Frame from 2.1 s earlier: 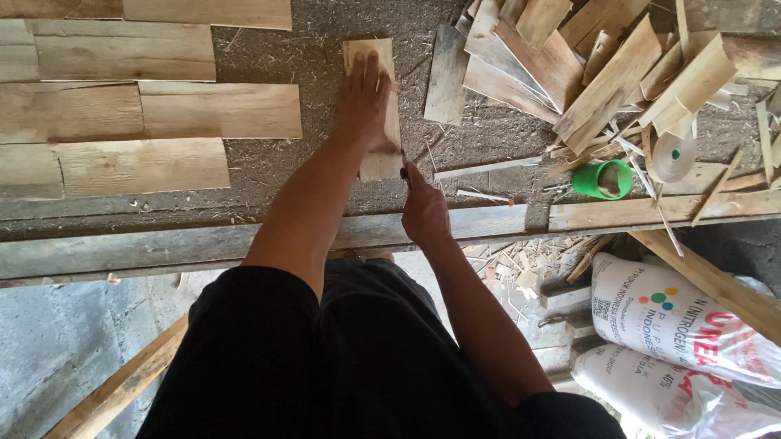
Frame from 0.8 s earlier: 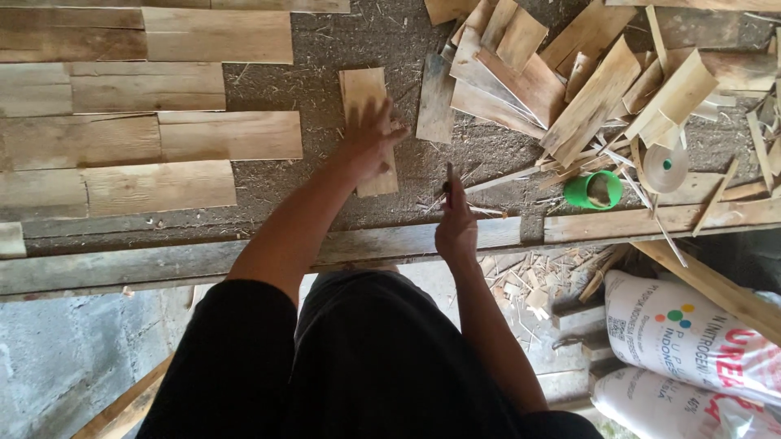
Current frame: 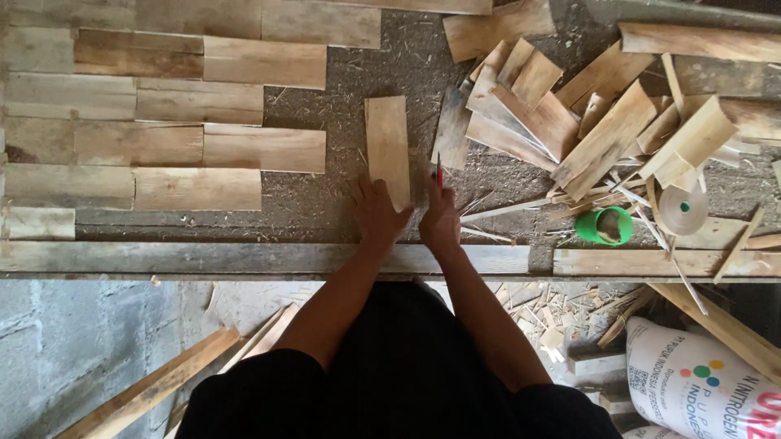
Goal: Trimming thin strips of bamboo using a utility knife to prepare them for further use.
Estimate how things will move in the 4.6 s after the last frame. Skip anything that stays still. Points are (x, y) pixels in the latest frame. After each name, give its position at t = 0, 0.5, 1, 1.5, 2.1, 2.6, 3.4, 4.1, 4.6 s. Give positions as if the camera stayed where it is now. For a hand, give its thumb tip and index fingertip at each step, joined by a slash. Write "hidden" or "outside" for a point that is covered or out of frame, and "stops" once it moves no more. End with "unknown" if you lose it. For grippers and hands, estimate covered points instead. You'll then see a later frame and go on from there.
red utility knife: (438, 173) (436, 193) (447, 201) (490, 203) (474, 203) (471, 209) (470, 209) (476, 211) (482, 205)
pale rectangular bamboo strip: (388, 152) (403, 164) (418, 178) (457, 184) (439, 190) (436, 193) (436, 192) (444, 189) (448, 184)
dark-stained bamboo strip: hidden (384, 171) (384, 171) (384, 171) (390, 179) (323, 145) (145, 136) (146, 136) (159, 145)
left hand: (410, 207)/(384, 186) (401, 211)/(374, 182) (402, 217)/(398, 207) (378, 215)/(370, 202) (396, 210)/(395, 204) (328, 196)/(326, 185) (159, 182)/(161, 181) (153, 191)/(152, 187) (217, 203)/(216, 201)
right hand: (432, 206)/(431, 174) (430, 222)/(424, 198) (431, 218)/(434, 215) (469, 222)/(473, 220) (455, 222)/(459, 220) (453, 227)/(458, 224) (453, 228)/(458, 223) (457, 226)/(463, 223) (465, 221)/(467, 222)

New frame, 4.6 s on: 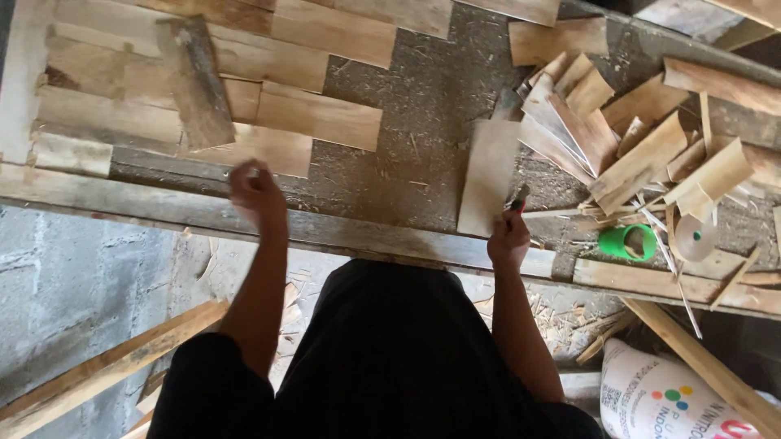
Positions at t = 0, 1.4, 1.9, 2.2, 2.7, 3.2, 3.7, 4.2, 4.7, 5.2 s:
red utility knife: (519, 202) (612, 149) (680, 157) (732, 178) (638, 168) (534, 170) (521, 173) (533, 180) (508, 148) (483, 142)
pale rectangular bamboo strip: (488, 178) (502, 200) (502, 200) (502, 200) (502, 200) (502, 200) (501, 180) (497, 178) (473, 156) (447, 152)
orange-brown bamboo strip: hidden hidden (641, 139) (714, 138) (622, 132) (467, 195) (449, 168) (442, 159) (434, 154) (424, 144)
left hand: (261, 165)/(261, 163) (415, 243)/(405, 219) (416, 248)/(405, 222) (417, 252)/(408, 220) (467, 225)/(451, 212) (422, 163)/(446, 175) (425, 203)/(425, 185) (418, 187)/(419, 178) (418, 183)/(418, 177) (418, 178)/(417, 169)
right hand: (500, 216)/(501, 217) (598, 176)/(595, 167) (661, 169)/(647, 169) (700, 173)/(691, 177) (610, 171)/(605, 175) (516, 191)/(516, 188) (488, 210)/(519, 184) (486, 212)/(524, 188) (451, 181)/(496, 157) (435, 179)/(473, 152)

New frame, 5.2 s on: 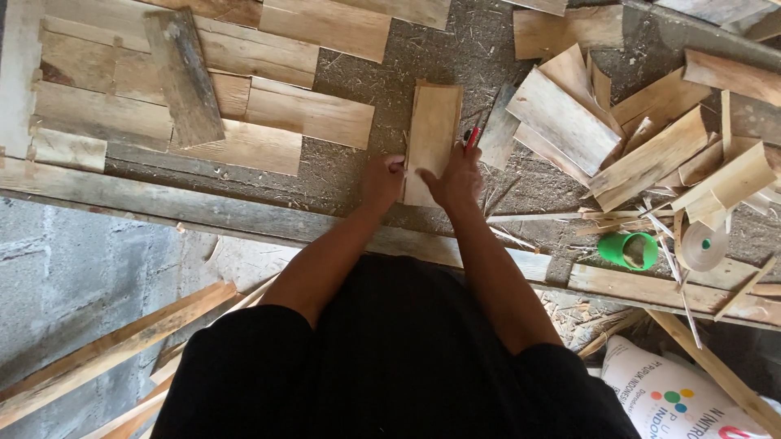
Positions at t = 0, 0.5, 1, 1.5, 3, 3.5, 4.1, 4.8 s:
red utility knife: (472, 137) (465, 156) (458, 154) (459, 155) (464, 152) stops
orange-brown bamboo strip: (411, 134) (413, 131) (412, 128) (413, 124) (454, 134) stops
left hand: (403, 171)/(403, 161) (400, 169)/(408, 153) (400, 169)/(405, 152) (401, 169)/(407, 153) (351, 213)/(352, 186) (405, 172)/(405, 141) (409, 167)/(409, 135) (405, 168)/(408, 135)
right hand: (418, 175)/(462, 146) (416, 208)/(457, 159) (416, 211)/(453, 157) (416, 211)/(453, 159) (424, 202)/(451, 152) stops

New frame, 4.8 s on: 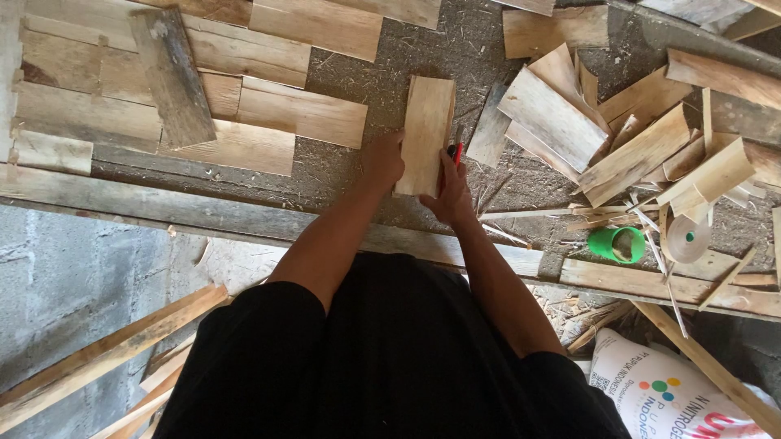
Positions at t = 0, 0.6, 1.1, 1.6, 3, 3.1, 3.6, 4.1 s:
red utility knife: (456, 150) (455, 154) (455, 158) (460, 161) (450, 109) stops
left hand: (396, 164)/(399, 131) (398, 155)/(403, 128) (420, 149)/(423, 134) (425, 182)/(433, 138) (425, 175)/(435, 125) stops
right hand: (419, 200)/(445, 149) (419, 202)/(444, 152) (418, 205)/(445, 157) (421, 208)/(448, 160) (440, 129)/(459, 102) (439, 129)/(458, 101) (439, 131)/(456, 98) (448, 129)/(454, 99)

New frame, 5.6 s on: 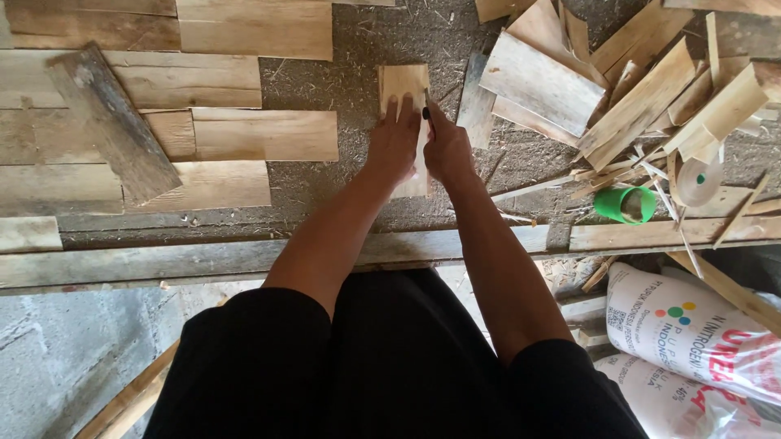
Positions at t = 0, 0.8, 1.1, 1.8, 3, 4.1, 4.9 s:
red utility knife: (427, 111) (439, 119) (445, 97) (434, 87) (435, 93) (437, 125) (436, 131)
right hand: (433, 131)/(428, 100) (446, 132)/(437, 103) (449, 107)/(445, 81) (441, 100)/(437, 74) (441, 113)/(437, 87) (446, 145)/(440, 117) (445, 154)/(436, 124)

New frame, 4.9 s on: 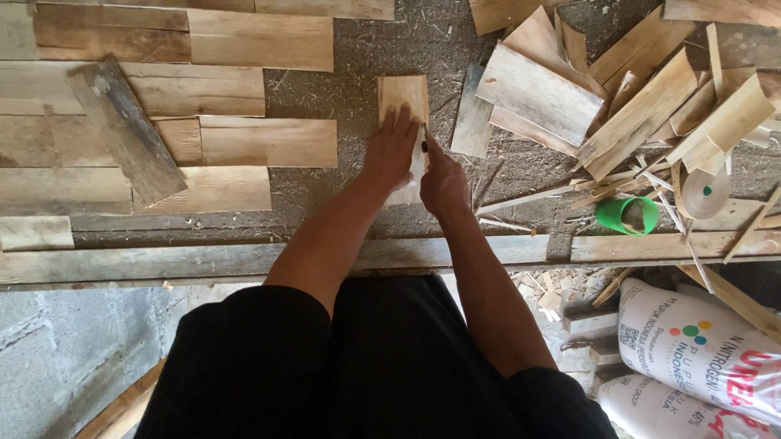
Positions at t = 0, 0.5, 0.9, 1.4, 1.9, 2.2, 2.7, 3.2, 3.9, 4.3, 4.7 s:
red utility knife: (426, 144) (426, 149) (428, 154) (429, 160) (428, 171) (427, 174) (429, 187) (427, 190) (427, 200) (425, 205) (427, 208)
right hand: (435, 166)/(427, 136) (432, 166)/(430, 134) (433, 173)/(429, 144) (435, 179)/(430, 151) (433, 190)/(430, 160) (433, 197)/(432, 166) (435, 214)/(433, 181) (432, 223)/(432, 187) (434, 229)/(432, 191) (430, 231)/(429, 196) (436, 236)/(432, 202)

